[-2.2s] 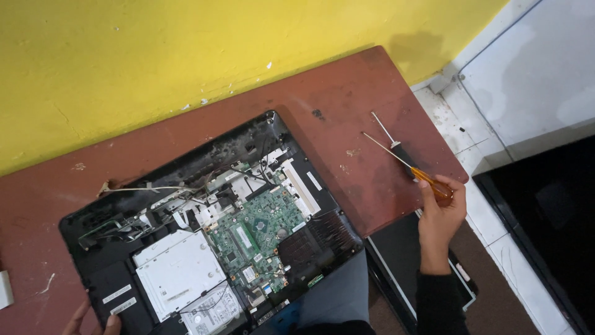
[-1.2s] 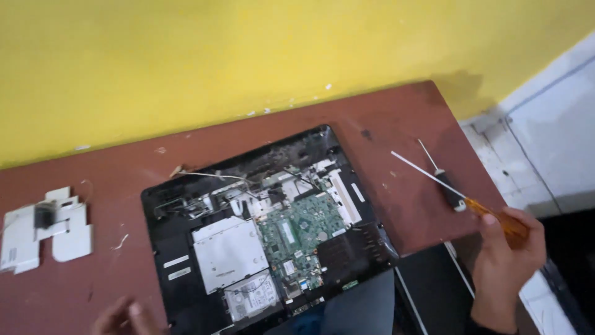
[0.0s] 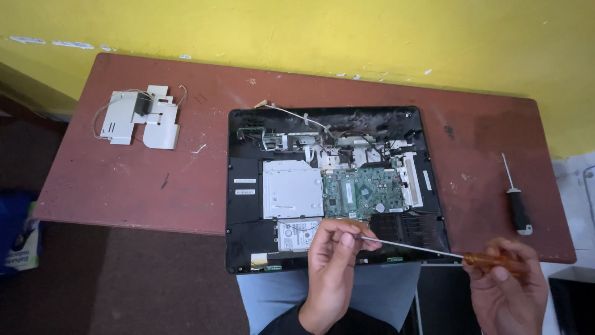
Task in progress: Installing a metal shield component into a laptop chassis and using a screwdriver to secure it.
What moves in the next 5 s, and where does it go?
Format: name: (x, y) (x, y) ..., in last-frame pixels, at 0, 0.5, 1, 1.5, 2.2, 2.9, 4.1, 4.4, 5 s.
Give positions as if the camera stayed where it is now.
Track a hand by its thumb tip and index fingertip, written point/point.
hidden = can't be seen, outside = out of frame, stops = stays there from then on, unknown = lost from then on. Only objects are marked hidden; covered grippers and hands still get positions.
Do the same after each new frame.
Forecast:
orange-handled screwdriver: (459, 256) (458, 258) (455, 258) (459, 260) (456, 258) (459, 256) (452, 253) (455, 252) (451, 202)
tiny screw: (357, 236) (360, 236) (359, 237) (352, 233) (344, 240) hidden hidden (343, 249) (348, 202)
left hand: (350, 234)/(357, 233) (353, 233)/(357, 236) (353, 233)/(359, 238) (341, 234)/(347, 238) (338, 236)/(343, 240) (340, 239)/(346, 240) (339, 240)/(346, 236) (342, 248)/(342, 232) (325, 216)/(307, 191)
right hand: (493, 269)/(504, 245) (493, 269)/(503, 244) (488, 270)/(499, 245) (498, 272)/(508, 254) (493, 265)/(509, 248) (504, 259)/(515, 238) (489, 254)/(501, 232) (492, 251)/(504, 232) (482, 200)/(512, 186)

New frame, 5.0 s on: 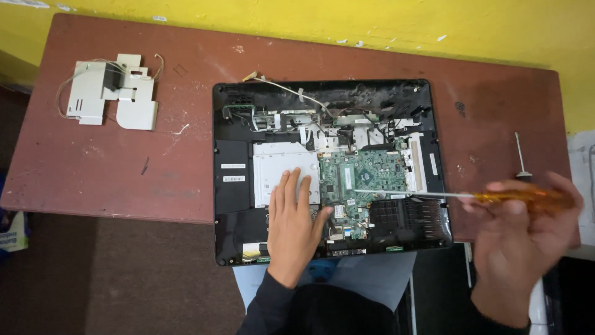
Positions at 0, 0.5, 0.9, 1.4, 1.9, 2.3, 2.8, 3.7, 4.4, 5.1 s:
orange-handled screwdriver: (472, 195) (410, 161) (378, 160) (370, 163) (368, 163) (368, 163) (370, 162) (390, 176) (398, 186) (397, 187)
tiny screw: (355, 191) hidden hidden hidden hidden hidden hidden hidden (311, 206) (312, 207)
left hand: (329, 206)/(310, 178) (328, 206)/(310, 178) (329, 207)/(310, 178) (329, 207)/(310, 179) (329, 208)/(310, 179) (329, 208)/(311, 180) (329, 207)/(310, 179) (325, 208)/(315, 190) (314, 210)/(312, 202) (313, 209)/(311, 207)
right hand: (510, 195)/(548, 179) (433, 158)/(468, 120) (386, 163)/(409, 118) (379, 167)/(397, 125) (375, 169)/(394, 126) (376, 168)/(395, 126) (377, 168)/(398, 124) (408, 176)/(445, 136) (425, 185)/(462, 146) (424, 184)/(456, 146)

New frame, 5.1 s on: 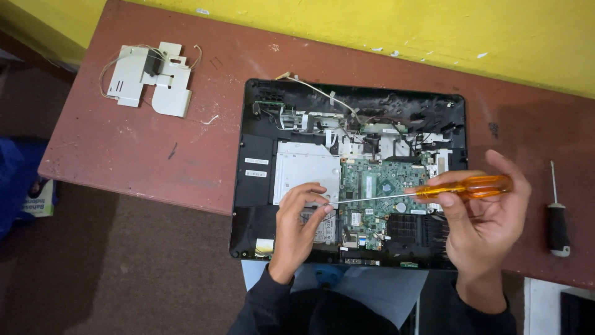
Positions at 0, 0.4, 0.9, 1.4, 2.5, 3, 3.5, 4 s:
orange-handled screwdriver: (420, 194) (419, 197) (418, 198) (406, 208) (408, 201) (411, 196) (410, 177) (405, 170)
left hand: (329, 207)/(328, 205) (331, 209)/(329, 209) (332, 208)/(329, 208) (331, 209)/(326, 210) (331, 209)/(328, 208) (337, 213)/(332, 204) (349, 222)/(345, 189) (347, 216)/(348, 187)
right hand: (450, 194)/(489, 158) (447, 196)/(488, 160) (440, 199)/(482, 165) (421, 218)/(458, 184) (424, 201)/(461, 183) (426, 192)/(463, 177) (417, 172)/(456, 152) (399, 171)/(438, 150)

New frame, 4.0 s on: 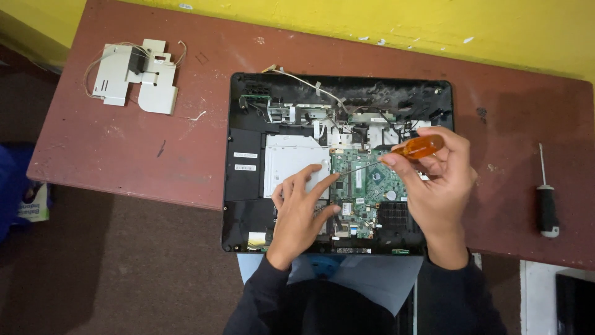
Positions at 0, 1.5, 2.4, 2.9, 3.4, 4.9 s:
orange-handled screwdriver: (391, 155) (387, 152) (353, 163) (353, 151) (360, 157) (366, 160)
right hand: (386, 157)/(422, 134) (378, 157)/(413, 131) (337, 175)/(354, 141) (331, 165)/(354, 134) (345, 168)/(358, 127) (351, 173)/(364, 129)

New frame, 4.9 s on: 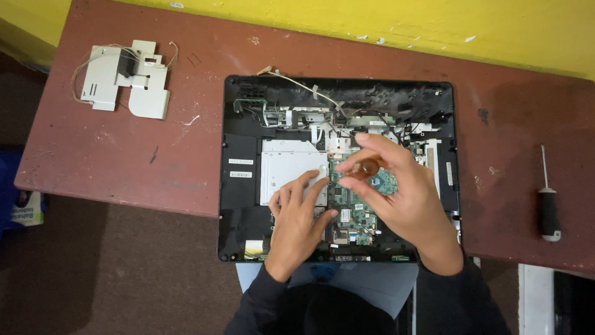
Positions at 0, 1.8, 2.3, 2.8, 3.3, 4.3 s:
orange-handled screwdriver: (358, 171) (353, 177) (352, 187) (373, 177) (356, 171) (357, 169)
right hand: (344, 183)/(356, 139) (347, 182)/(359, 163) (346, 191)/(358, 172) (365, 181)/(389, 148) (362, 178)/(360, 134) (343, 182)/(364, 149)

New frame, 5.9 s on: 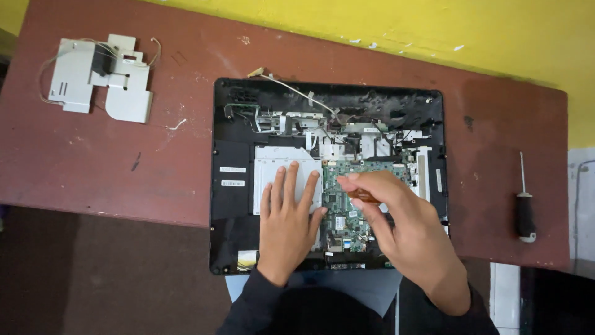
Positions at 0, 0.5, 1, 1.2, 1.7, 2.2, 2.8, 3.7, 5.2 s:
orange-handled screwdriver: (358, 193) (370, 189) (359, 193) (365, 188) (341, 203) (361, 196) (379, 238) (503, 216) (493, 198)
left hand: (326, 207)/(315, 172) (328, 207)/(317, 171) (326, 206)/(317, 171) (327, 206)/(316, 171) (326, 206)/(315, 171) (327, 205)/(316, 169) (327, 207)/(318, 171) (328, 204)/(321, 171) (325, 222)/(299, 158)
right hand: (359, 203)/(348, 177) (354, 195)/(372, 173) (361, 201)/(357, 170) (353, 196)/(365, 176) (330, 206)/(338, 184) (342, 205)/(364, 184) (353, 247)/(381, 229) (495, 232)/(505, 236) (480, 222)/(494, 212)

